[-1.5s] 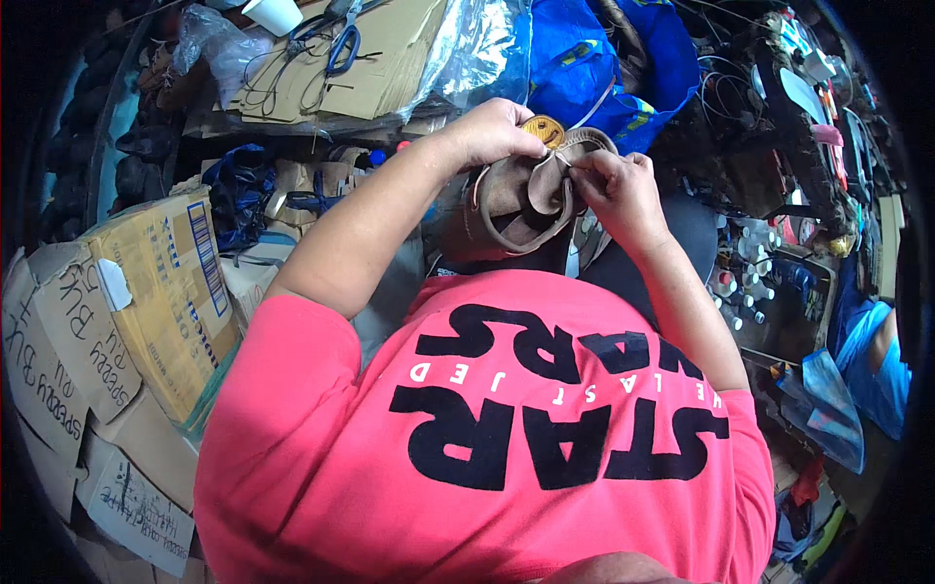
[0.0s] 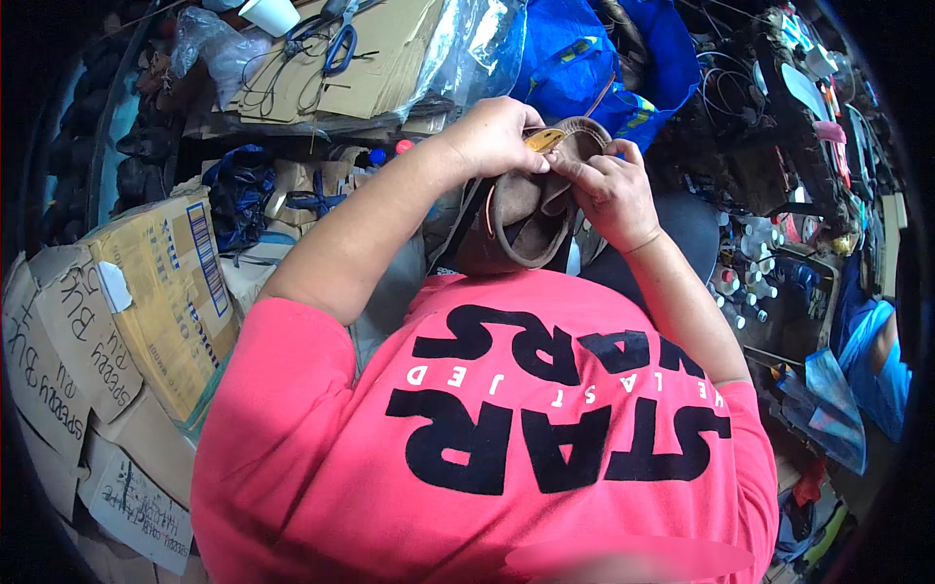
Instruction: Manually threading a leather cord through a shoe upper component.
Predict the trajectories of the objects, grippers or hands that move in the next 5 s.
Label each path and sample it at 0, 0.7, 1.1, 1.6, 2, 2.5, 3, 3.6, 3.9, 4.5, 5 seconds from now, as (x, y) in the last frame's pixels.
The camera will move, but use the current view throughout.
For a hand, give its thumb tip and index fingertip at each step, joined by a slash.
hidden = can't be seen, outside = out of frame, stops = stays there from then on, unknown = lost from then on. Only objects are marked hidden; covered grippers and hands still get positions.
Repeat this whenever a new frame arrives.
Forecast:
brown leather shoe upper: (535, 201) (533, 201) (532, 213) (517, 194) (511, 195) (524, 179) (498, 153) (462, 158) (460, 160) (492, 150) (478, 143)
thin tan stitching cord: hidden hidden hidden hidden hidden hidden (565, 109) (513, 133) (510, 129) (597, 156) (596, 213)
left hand: (543, 169)/(535, 144) (539, 167)/(543, 154) (547, 167)/(540, 148) (515, 154)/(516, 138) (520, 163)/(513, 157) (512, 140)/(511, 132) (487, 152)/(513, 136) (477, 153)/(454, 95) (485, 149)/(459, 96) (514, 163)/(510, 153) (499, 154)/(503, 142)
right hand: (575, 181)/(549, 160) (582, 175)/(567, 170) (576, 175)/(576, 168) (554, 167)/(551, 150) (535, 154)/(535, 143) (539, 139)/(543, 131) (533, 160)/(532, 150) (534, 183)/(530, 177) (518, 184)/(511, 178) (712, 130)/(687, 128) (762, 285)/(757, 278)

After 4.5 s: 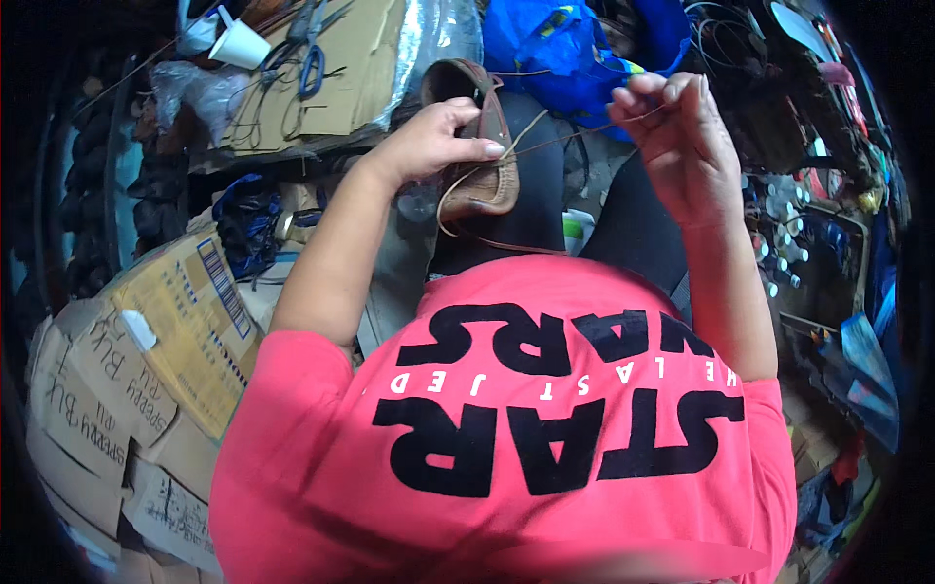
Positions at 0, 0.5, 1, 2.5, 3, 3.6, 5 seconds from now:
brown leather shoe upper: (475, 143) (460, 138) (473, 117) (468, 143) (468, 143) (469, 138) (475, 138)
thin tan stitching cord: (577, 134) (608, 187) (518, 93) (630, 184) (655, 190) (604, 220) (592, 158)
left hand: (499, 153)/(496, 142) (483, 145)/(487, 132) (492, 105)/(492, 104) (470, 145)/(451, 113) (478, 150)/(473, 130) (471, 148)/(471, 128) (502, 162)/(483, 134)
right hand: (701, 84)/(672, 86) (789, 248)/(784, 241) (541, 80)/(536, 78) (766, 240)/(766, 240) (804, 268)/(808, 254) (719, 337)/(719, 319) (681, 178)/(684, 172)

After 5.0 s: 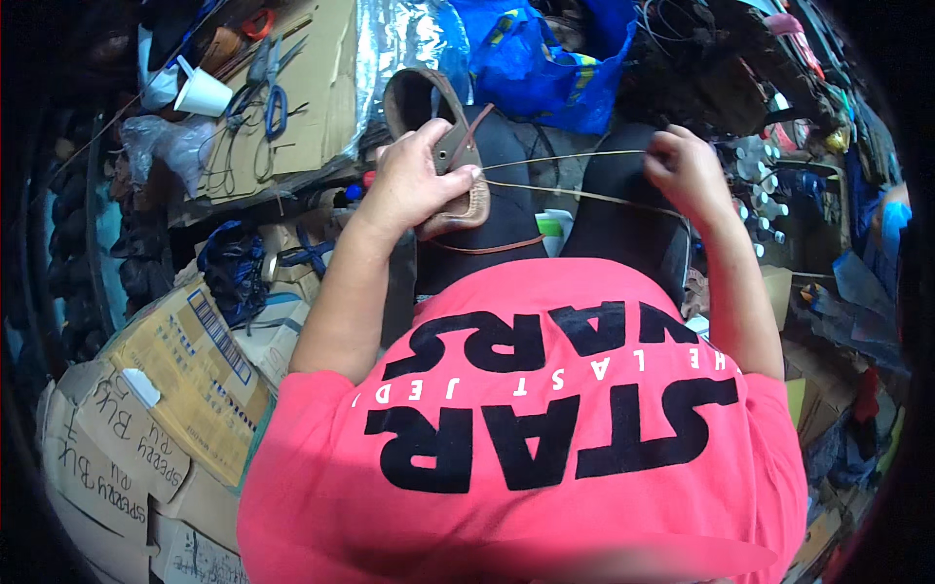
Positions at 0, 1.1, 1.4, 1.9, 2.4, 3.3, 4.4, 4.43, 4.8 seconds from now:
brown leather shoe upper: (446, 153) (456, 143) (451, 144) (453, 143) (459, 145) (509, 147) (460, 124) (456, 126) (449, 157)
thin tan stitching cord: (562, 156) (530, 151) (503, 158) (510, 160) (517, 167) hidden hidden hidden hidden
left hand: (475, 173)/(453, 149) (463, 156)/(445, 144) (460, 160)/(439, 147) (467, 160)/(447, 146) (467, 148)/(478, 134) (512, 145)/(525, 124) (475, 156)/(466, 144) (475, 154)/(465, 142) (444, 196)/(440, 193)
right hand: (652, 160)/(654, 155) (582, 149)/(567, 133) (523, 152)/(505, 141) (525, 153)/(509, 142) (522, 155)/(509, 148) (547, 141)/(533, 136) (502, 160)/(495, 104) (493, 165)/(483, 99) (484, 181)/(460, 125)

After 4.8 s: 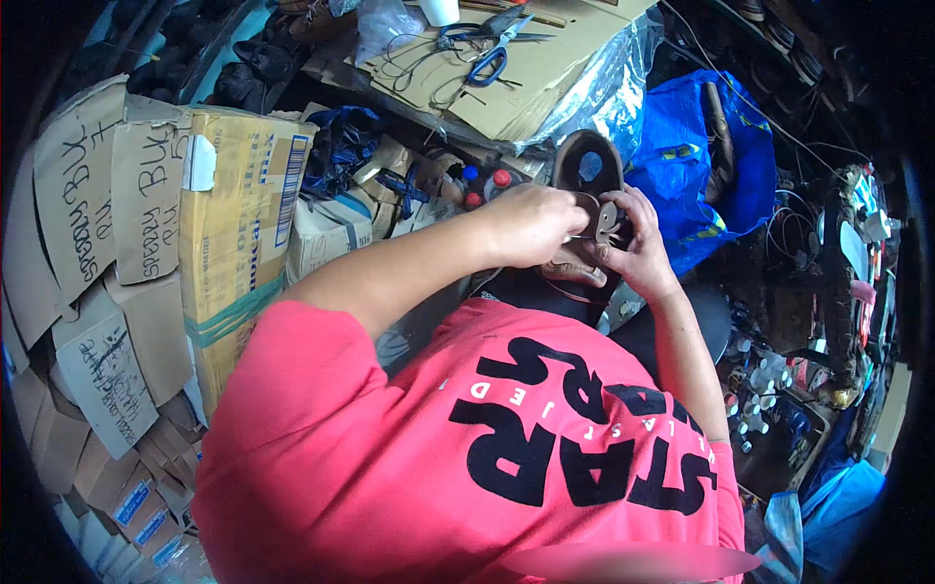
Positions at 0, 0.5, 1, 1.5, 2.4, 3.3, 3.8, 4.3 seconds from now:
brown leather shoe upper: (587, 212) (594, 202) (594, 210) (606, 224) (619, 220) (602, 208) (589, 201) (596, 207)
thin tan stitching cord: hidden (619, 226) (549, 238) (544, 246) (631, 250) (628, 247) (699, 285) (623, 292)
left hand: (566, 236)/(563, 231) (584, 130)/(585, 142) (583, 130)/(598, 127) (611, 225)/(616, 221) (621, 235)/(622, 229) (631, 214)/(611, 202) (608, 227)/(594, 217) (602, 230)/(603, 225)
right hand: (594, 248)/(610, 196) (606, 236)/(623, 183) (608, 241)/(624, 193) (636, 256)/(644, 204) (652, 248)/(646, 220) (642, 224)/(629, 217) (820, 353)/(827, 342) (645, 254)/(639, 237)

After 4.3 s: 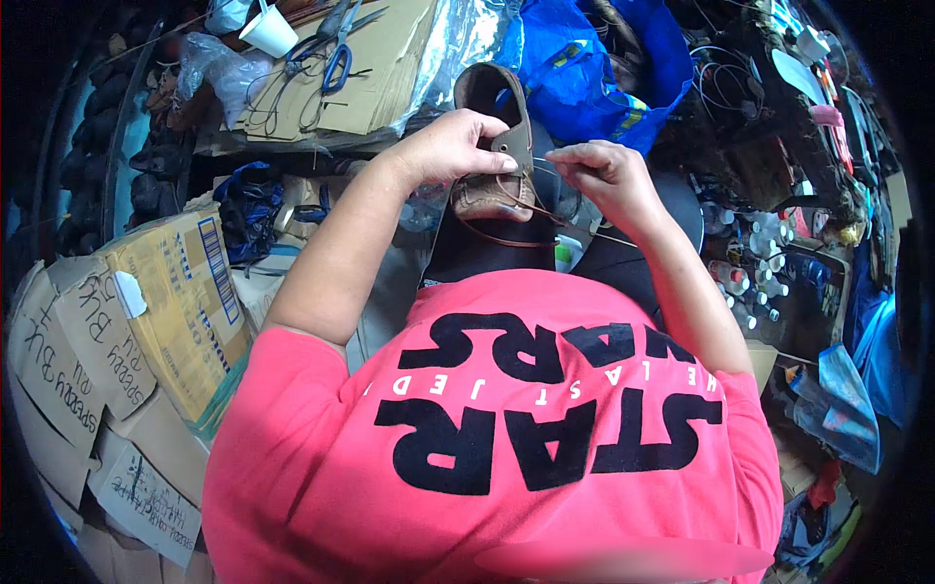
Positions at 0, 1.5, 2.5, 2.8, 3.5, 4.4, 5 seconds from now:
brown leather shoe upper: (497, 149) (524, 162) (491, 166) (509, 171) (488, 172) (476, 180) (495, 153)
thin tan stitching cord: (562, 220) (567, 193) (547, 186) (554, 193) (529, 187) (512, 200) (491, 181)
left hand: (512, 169)/(513, 163) (543, 164)/(550, 158) (510, 167)/(516, 160) (532, 170)/(537, 160) (498, 190)/(496, 183) (472, 208)/(474, 201) (434, 129)/(436, 126)
right hand: (568, 172)/(554, 157) (568, 167)/(562, 167) (557, 173)/(562, 176) (557, 176)/(559, 179) (515, 206)/(496, 139) (500, 215)/(484, 156) (524, 172)/(523, 120)

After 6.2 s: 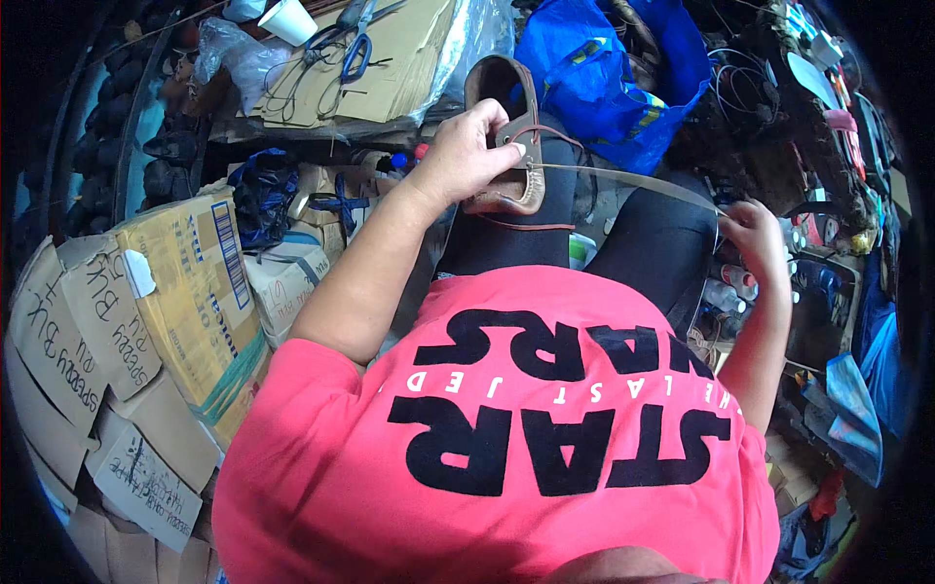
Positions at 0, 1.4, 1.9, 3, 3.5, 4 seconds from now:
brown leather shoe upper: (507, 142) (522, 148) (528, 141) (587, 144) (620, 217) (620, 217)
thin tan stitching cord: (621, 175) (578, 197) (573, 172) (532, 168) (524, 262) (697, 267)
left hand: (513, 148)/(501, 135) (525, 180)/(555, 150) (540, 163)/(566, 140) (537, 110)/(530, 101) (496, 145)/(483, 136) (551, 268)/(556, 237)
right hand: (725, 222)/(729, 219) (577, 176)/(572, 167) (566, 178)/(563, 169) (620, 167)/(634, 133) (680, 227)/(686, 194) (853, 270)/(854, 242)

